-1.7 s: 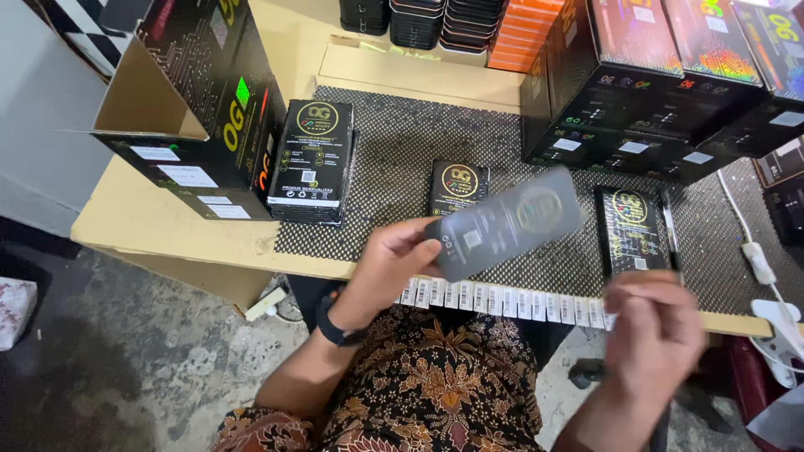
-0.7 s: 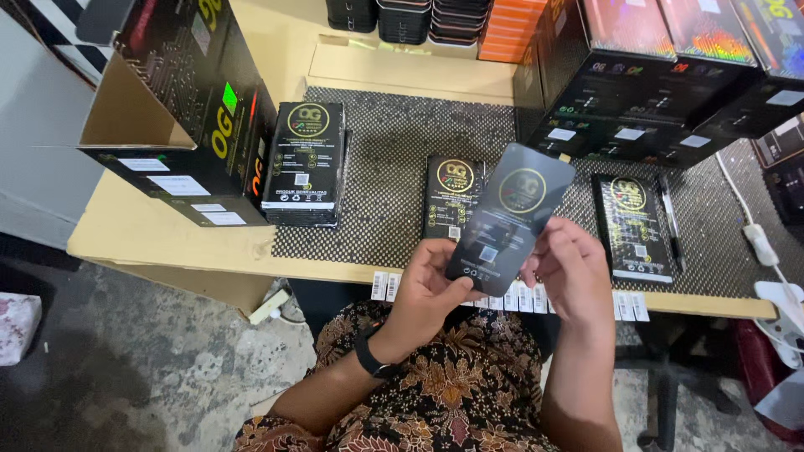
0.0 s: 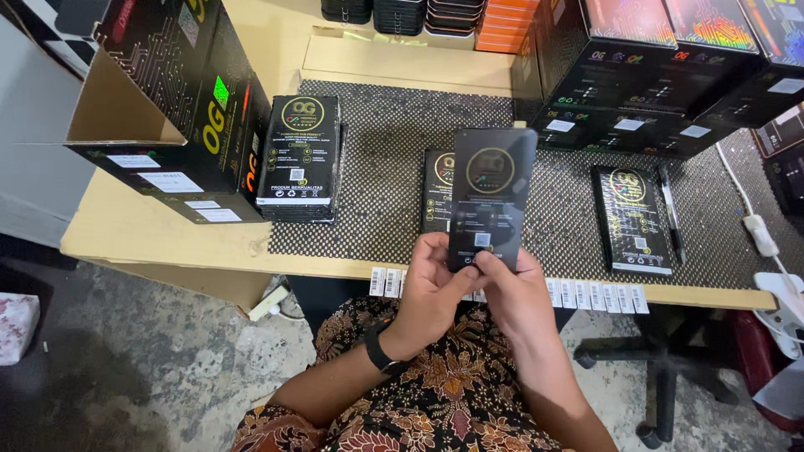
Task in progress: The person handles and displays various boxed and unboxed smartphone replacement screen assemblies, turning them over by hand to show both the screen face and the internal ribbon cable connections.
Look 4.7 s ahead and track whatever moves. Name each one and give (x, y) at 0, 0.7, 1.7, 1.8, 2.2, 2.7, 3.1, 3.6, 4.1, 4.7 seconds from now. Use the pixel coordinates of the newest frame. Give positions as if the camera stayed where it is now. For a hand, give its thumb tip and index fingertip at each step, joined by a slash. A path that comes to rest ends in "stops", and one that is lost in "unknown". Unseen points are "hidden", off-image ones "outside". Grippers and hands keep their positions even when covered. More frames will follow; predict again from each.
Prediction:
phone screen assembly with orange ribbon cable: (490, 201) (482, 205) (507, 222) (507, 222) (516, 231) (513, 268) (487, 287) (521, 274) (502, 263) (490, 268)
left hand: (476, 271)/(459, 251) (473, 277)/(457, 259) (484, 290)/(468, 273) (483, 291)/(466, 276) (490, 295)/(474, 278) (497, 298)/(495, 247) (463, 237)/(494, 223) (493, 314)/(507, 290) (487, 300)/(491, 270) (448, 213)/(483, 197)
right hand: (480, 254)/(479, 255) (492, 267)/(478, 248) (546, 218)/(496, 230) (557, 230)/(510, 235) (544, 224)/(530, 214) (516, 277)/(516, 247) (501, 298)/(495, 269) (551, 270)/(536, 259) (518, 297)/(514, 265) (507, 302)/(500, 272)

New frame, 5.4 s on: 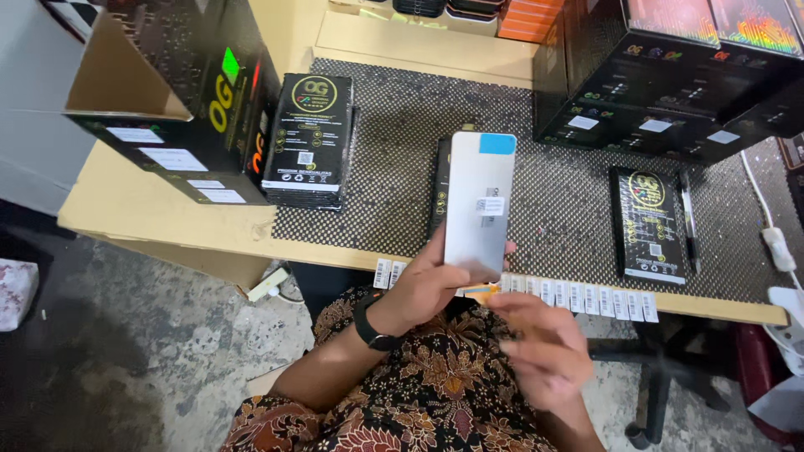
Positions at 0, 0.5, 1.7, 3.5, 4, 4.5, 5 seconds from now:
phone screen assembly with orange ribbon cable: (480, 207) (474, 213) (490, 230) hidden (648, 260) (644, 228) (613, 234)
black OG packaging sleeve: (442, 188) (442, 188) (442, 188) (468, 183) (429, 207) (453, 243) (493, 274)
small white barcode sticker: (649, 308) (649, 308) (484, 266) hidden hidden hidden hidden
left hand: (473, 278)/(480, 211) (473, 310)/(479, 232) (474, 314)/(488, 217) (503, 246)/(487, 210) (462, 253)/(451, 180) (473, 295)/(499, 209) (518, 320)/(527, 220)
right hand: (512, 351)/(503, 352) (682, 347)/(674, 331) (475, 268)/(505, 249) unknown

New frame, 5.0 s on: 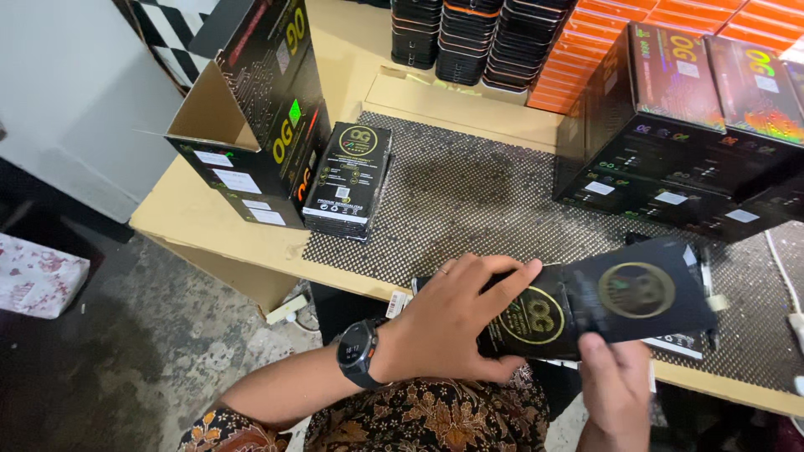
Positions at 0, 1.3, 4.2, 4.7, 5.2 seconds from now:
black OG packaging sleeve: (502, 316) (675, 299) hidden (657, 278) (657, 278)
black OG packaging sleeve: (348, 172) (348, 172) (472, 274) (461, 244) (431, 221)
left hand: (522, 362)/(536, 269) (359, 261)/(353, 218) (461, 322)/(440, 288) (477, 309)/(463, 265) (474, 363)/(491, 343)
right hand: (589, 340)/(581, 296) (651, 319)/(688, 296) unknown

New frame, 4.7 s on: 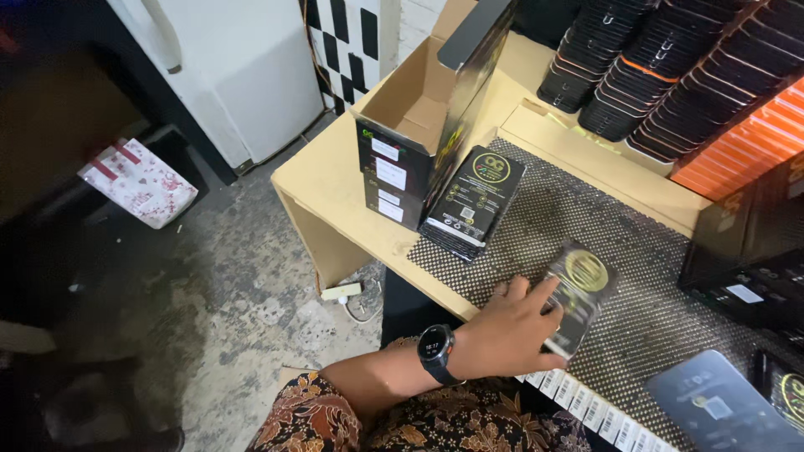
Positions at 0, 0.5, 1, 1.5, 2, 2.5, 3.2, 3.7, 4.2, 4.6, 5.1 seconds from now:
phone screen assembly with orange ribbon cable: hidden (668, 408) (613, 330) (590, 288) (614, 320) (641, 365) (635, 352) (639, 343) (665, 340) (728, 385) (722, 385)
black OG packaging sleeve: (573, 299) (572, 278) stops
clear protective film with OG logo: hidden (668, 408) (613, 330) (549, 371) (608, 430) (611, 434) (600, 425) (593, 407) (669, 343) (728, 385) (722, 385)
left hand: (564, 370)/(558, 319) (564, 427)/(586, 414) (549, 402)/(555, 385) (540, 382)/(545, 356) (522, 392)/(532, 367) (525, 375)/(542, 357) (523, 347)/(544, 307) (524, 325)/(540, 292) (558, 323)/(585, 289) (627, 334)/(676, 307) (626, 308)/(635, 319)

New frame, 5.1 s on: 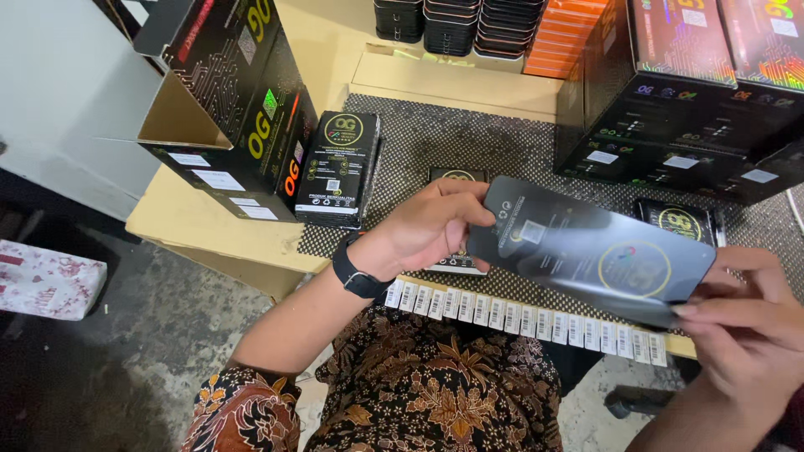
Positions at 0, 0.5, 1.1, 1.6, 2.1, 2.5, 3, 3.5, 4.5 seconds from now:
phone screen assembly with orange ribbon cable: (590, 255) (578, 249) (562, 255) (531, 241) (558, 174) (539, 193) (541, 204) (547, 215) (560, 216)
clear protective film with OG logo: (590, 255) (578, 240) (590, 220) (538, 241) (560, 172) (539, 193) (541, 204) (547, 215) (560, 216)
left hand: (493, 220)/(504, 226) (488, 205)/(461, 234) (486, 214)/(442, 235) (459, 205)/(449, 237) (488, 232)/(501, 193) (469, 258)/(473, 231) (503, 279)/(495, 254) (510, 286)/(502, 263) (514, 286)/(509, 262)
right hand: (680, 310)/(682, 301) (691, 266)/(694, 269) (738, 243)/(733, 240) (703, 292)/(703, 295) (488, 319)/(505, 228) (649, 240)/(637, 196) (501, 269)/(508, 257) (529, 257)/(523, 258) (577, 237)/(552, 242)

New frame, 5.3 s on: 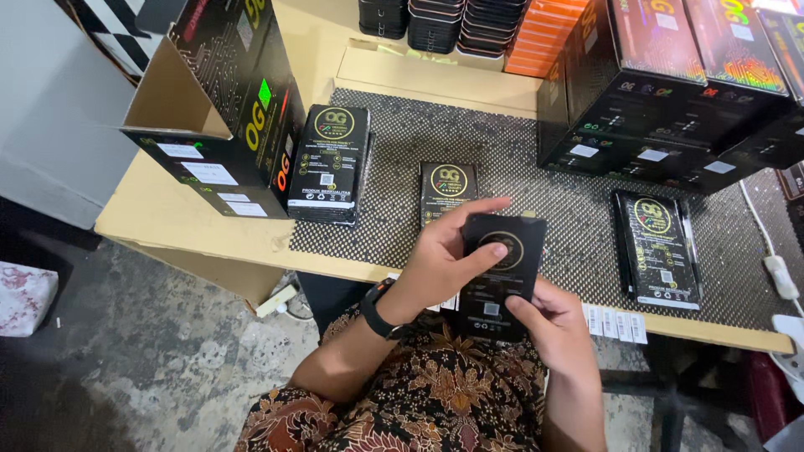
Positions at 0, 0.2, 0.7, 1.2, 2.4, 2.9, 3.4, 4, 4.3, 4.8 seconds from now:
phone screen assembly with orange ribbon cable: (499, 279) (500, 279) (488, 291) (506, 216) (448, 198) (468, 205) (472, 209) (478, 209) (507, 241) (497, 251)
left hand: (503, 253)/(508, 208) (498, 266)/(504, 230) (501, 236)/(509, 253) (494, 277)/(513, 242) (446, 280)/(462, 205) (473, 281)/(488, 227) (484, 281)/(488, 224) (477, 294)/(479, 245) (495, 312)/(513, 259) (500, 298)/(532, 303)
right hand: (511, 305)/(498, 288) (512, 306)/(499, 290) (502, 317)/(493, 324) (503, 292)/(522, 250) (452, 378)/(436, 368) (469, 346)/(479, 326) (481, 336)/(497, 310) (513, 301)/(531, 259) (558, 336)/(558, 317) (636, 346)/(628, 350)

